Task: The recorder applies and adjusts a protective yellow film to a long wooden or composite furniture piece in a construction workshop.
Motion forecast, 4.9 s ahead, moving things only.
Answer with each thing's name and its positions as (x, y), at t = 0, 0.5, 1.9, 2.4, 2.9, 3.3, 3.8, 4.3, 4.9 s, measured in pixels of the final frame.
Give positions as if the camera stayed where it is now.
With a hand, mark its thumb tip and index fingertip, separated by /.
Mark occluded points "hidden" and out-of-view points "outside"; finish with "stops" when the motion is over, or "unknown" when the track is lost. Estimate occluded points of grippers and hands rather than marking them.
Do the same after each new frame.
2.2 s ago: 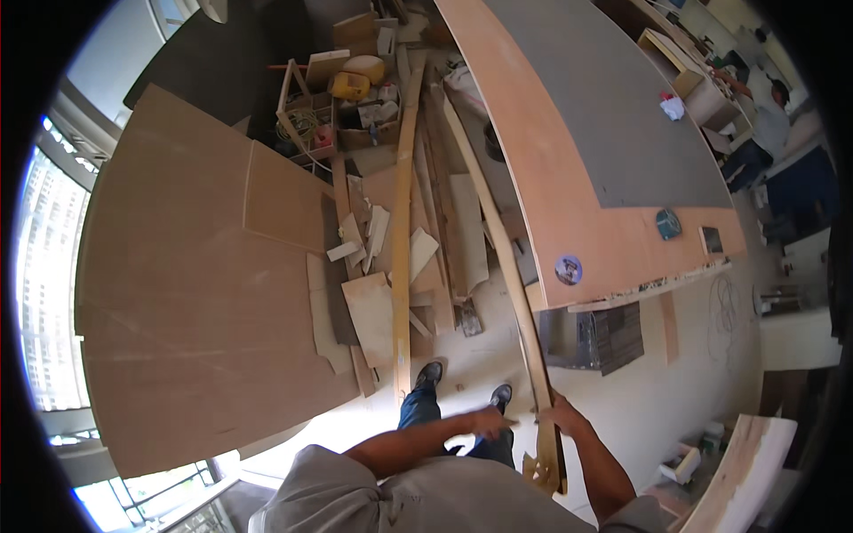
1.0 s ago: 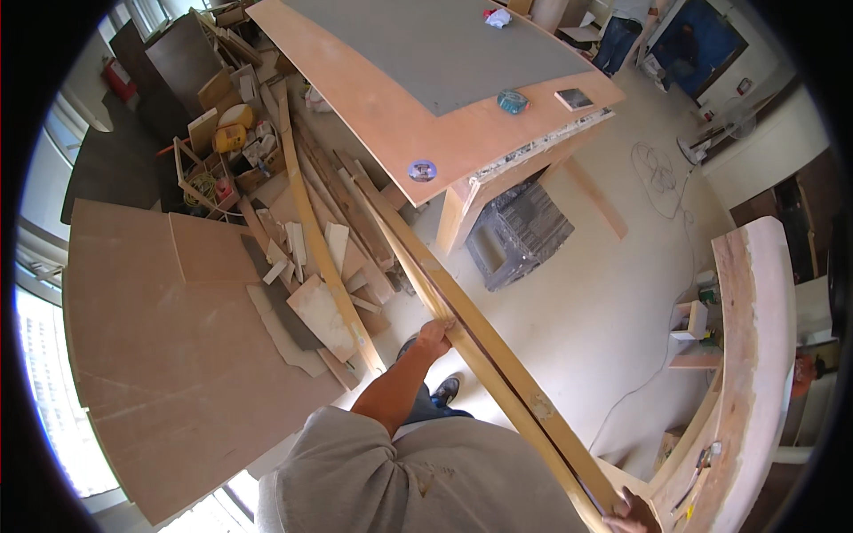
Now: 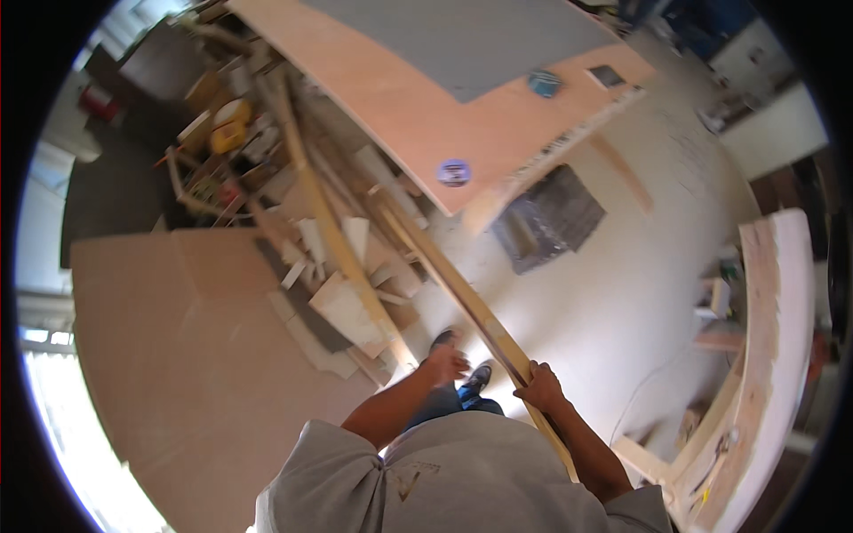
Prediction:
long wooden molding: (493, 340) (510, 352) (610, 320) (609, 335) (620, 289) (648, 317) (597, 327) (600, 379) (703, 357)
yellow protective film with tape: hidden hidden (582, 218) (571, 249) (576, 209) (617, 244) (569, 310) (521, 294) (519, 358)
left hand: (454, 334)/(466, 358) (388, 246)/(392, 246) (600, 339)/(600, 335) (580, 329)/(577, 327) (612, 357)/(601, 359) (570, 395)/(547, 389) (574, 243)/(591, 227) (511, 275)/(505, 284) (430, 270)/(421, 273)
right hand: (512, 392)/(530, 367) (544, 387)/(553, 349) (582, 384)/(636, 321) (554, 328)/(560, 325) (632, 332)/(707, 277) (617, 338)/(683, 277) (560, 354)/(644, 300) (566, 406)/(622, 324) (698, 388)/(686, 334)

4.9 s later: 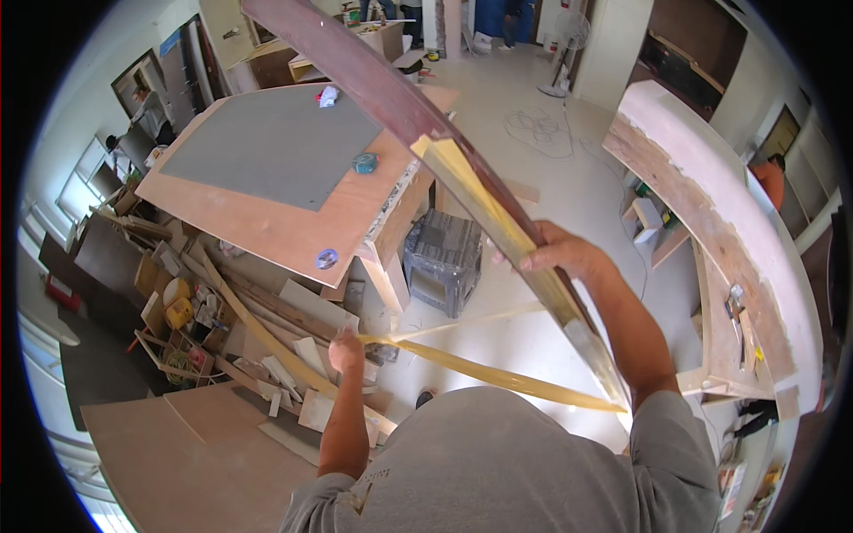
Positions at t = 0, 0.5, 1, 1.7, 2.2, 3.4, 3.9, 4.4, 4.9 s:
long wooden molding: (520, 243) (684, 269) (688, 293) (547, 287) (514, 300) (419, 324) (415, 306) (469, 290) (466, 344)
yellow protective film with tape: (460, 362) (406, 407) (640, 354) (639, 372) (622, 364) (570, 344) (573, 347) (576, 350) (451, 291)
yellow pencil: hidden hidden (547, 255) hidden hidden hidden (294, 306) (567, 284) hidden
left hand: (351, 327)/(349, 333) (289, 352)/(285, 365) (550, 269)/(548, 236) (517, 211)/(521, 190) (519, 191)/(528, 178) (339, 282)/(351, 276) (316, 290)/(315, 287) (571, 316)/(559, 298) (488, 345)/(470, 330)
right hand: (531, 265)/(497, 241) (701, 119)/(687, 107) (697, 258)/(699, 208) (603, 415)/(585, 429) (585, 410)/(579, 405) (653, 416)/(652, 414) (629, 382)/(621, 370) (539, 333)/(516, 323) (530, 363)/(511, 359)

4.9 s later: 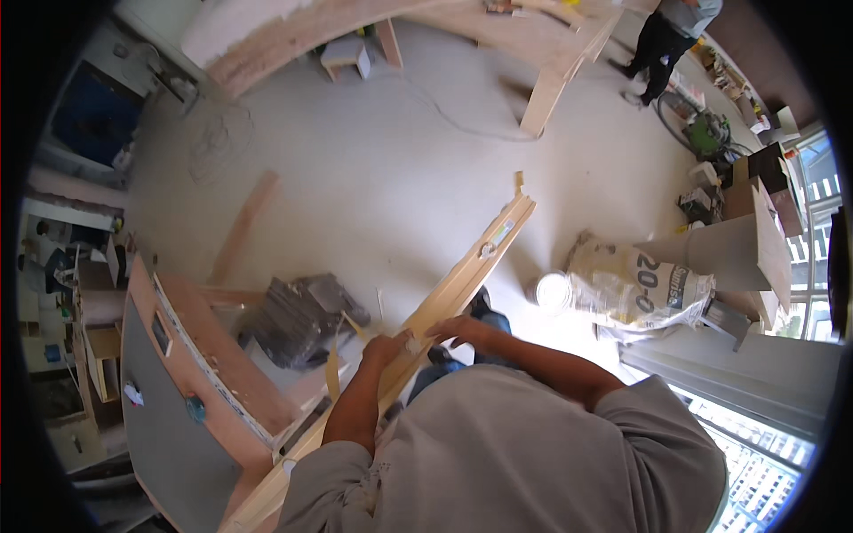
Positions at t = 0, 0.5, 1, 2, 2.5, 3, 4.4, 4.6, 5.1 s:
long wooden molding: (397, 366) (413, 389) (405, 359) (423, 322) (424, 305) (442, 298) (455, 300) (472, 286) (499, 253)
yellow protective film with tape: (335, 366) (366, 359) (371, 345) (492, 197) (594, 215) (616, 180) (596, 200) (593, 201) (600, 184)
left hand: (407, 330)/(385, 336) (411, 376)/(395, 388) (370, 374)/(359, 386) (421, 289)/(402, 310) (427, 260)/(417, 286) (434, 270)/(436, 287) (441, 287)/(441, 318) (443, 290)/(440, 319) (611, 186)/(564, 187)
right hand: (443, 324)/(430, 335) (560, 281)/(558, 296) (611, 213)/(592, 201) (524, 210)/(508, 212) (623, 193)/(583, 185) (608, 170)/(593, 166) (593, 181)/(576, 198) (584, 188)/(576, 201) (581, 185)/(564, 189)

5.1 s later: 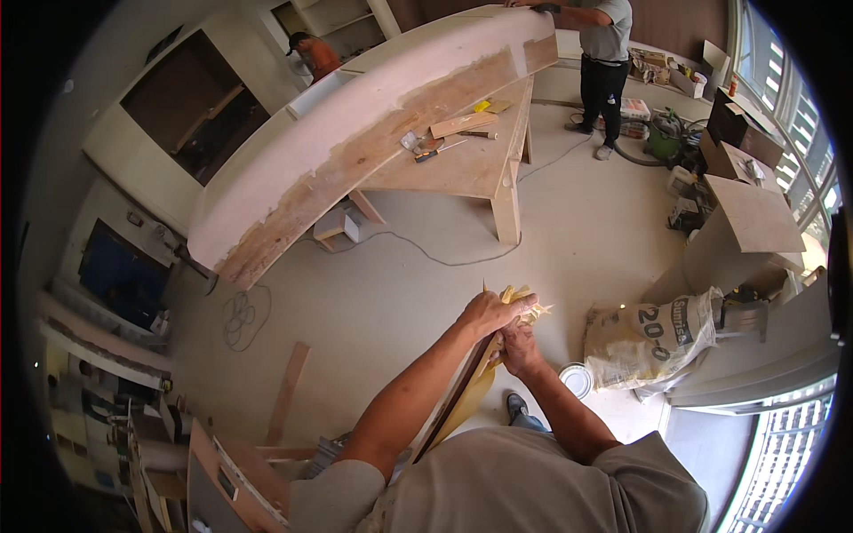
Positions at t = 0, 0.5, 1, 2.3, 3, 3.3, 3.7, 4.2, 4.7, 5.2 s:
long wooden molding: (453, 397) (447, 400) (446, 375) (394, 405) (360, 503) (382, 507) (382, 490) (360, 510) (364, 468) (331, 473)
yellow protective film with tape: (522, 304) (532, 324) (510, 357) (445, 340) (348, 475) (379, 468) (397, 509) (386, 508) (364, 468) (326, 475)
yellow pencil: hidden hidden hidden (438, 233) (492, 245) (414, 424) hidden outside hidden hidden
left hand: (529, 303)/(499, 317) (528, 303)/(514, 307) (513, 299)/(500, 300) (447, 258)/(442, 257) (484, 286)/(481, 290) (386, 418)/(351, 401) unknown
right hand: (502, 316)/(494, 323) (499, 329)/(495, 334) (481, 383)/(479, 384) (443, 379)/(453, 351) (442, 306)/(431, 317) (457, 284)/(457, 296) (445, 269)/(451, 274) (427, 284)/(424, 282) (426, 276)/(412, 287) (416, 284)/(393, 290)

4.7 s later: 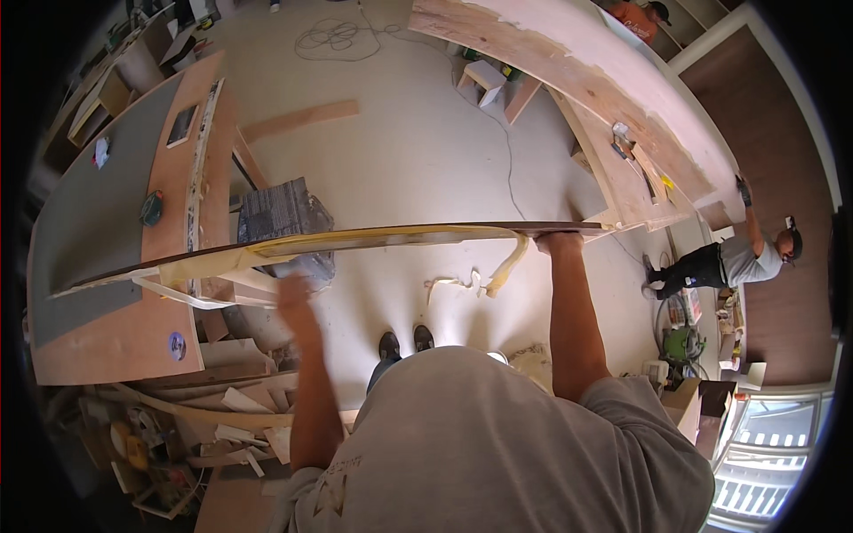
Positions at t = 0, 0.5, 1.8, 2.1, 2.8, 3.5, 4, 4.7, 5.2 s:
long wooden molding: (320, 243) (327, 218) (240, 238) (207, 254) (218, 261) (195, 263) (185, 267) (195, 264) (207, 270)
yellow protective film with tape: (320, 243) (331, 217) (214, 248) (188, 260) (194, 254) (167, 261) (159, 270) (155, 264) (137, 271)
small yellow tape scrap: hidden hidden (507, 185) (393, 207) (369, 242) (354, 238) (103, 416) hidden hidden
left hand: (299, 283)/(305, 275) (506, 219)/(488, 233) (392, 229)/(386, 233) (287, 243)/(283, 249) (266, 268)/(269, 283) (267, 263)/(270, 277) (274, 260)/(278, 268) (237, 221)/(253, 228) (83, 263)/(96, 262)
right hand: (566, 202)/(544, 192) (593, 207)/(562, 183) (478, 180)/(496, 199) (380, 231)/(378, 232) (397, 238)/(394, 226) (368, 232)/(372, 235) (134, 413)/(115, 398) (290, 273)/(281, 221) (284, 274)/(283, 230)

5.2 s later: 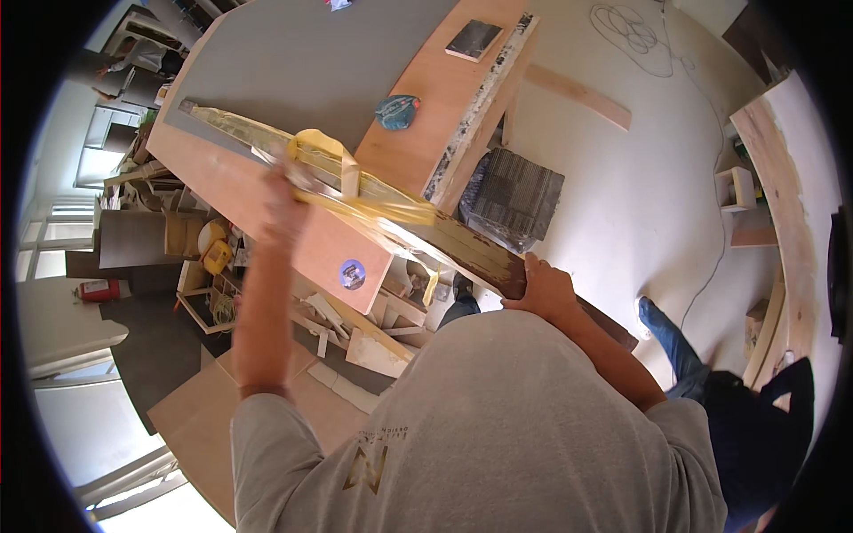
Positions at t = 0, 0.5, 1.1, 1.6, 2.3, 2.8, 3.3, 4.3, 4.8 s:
long wooden molding: (433, 233) (439, 233) (432, 229) (404, 216) (396, 205) (367, 227) (371, 231) (383, 162) (395, 156)
yellow protective film with tape: (353, 197) (285, 187) (315, 214) (330, 237) (305, 211) (231, 219) (149, 235) (186, 406) (198, 432)
left hand: (274, 146)/(297, 154) (90, 187)/(100, 181) (183, 222)/(159, 219) (267, 209)/(255, 211) (280, 174)/(278, 180) (113, 172)/(114, 176) unknown
right hand: (510, 304)/(534, 256) (582, 351)/(608, 301) (563, 323)/(580, 307) (438, 256)/(451, 214) (420, 245)/(444, 193) (457, 285)/(477, 228) (471, 280)/(493, 252) (409, 200)/(428, 153) (428, 199)/(446, 168)

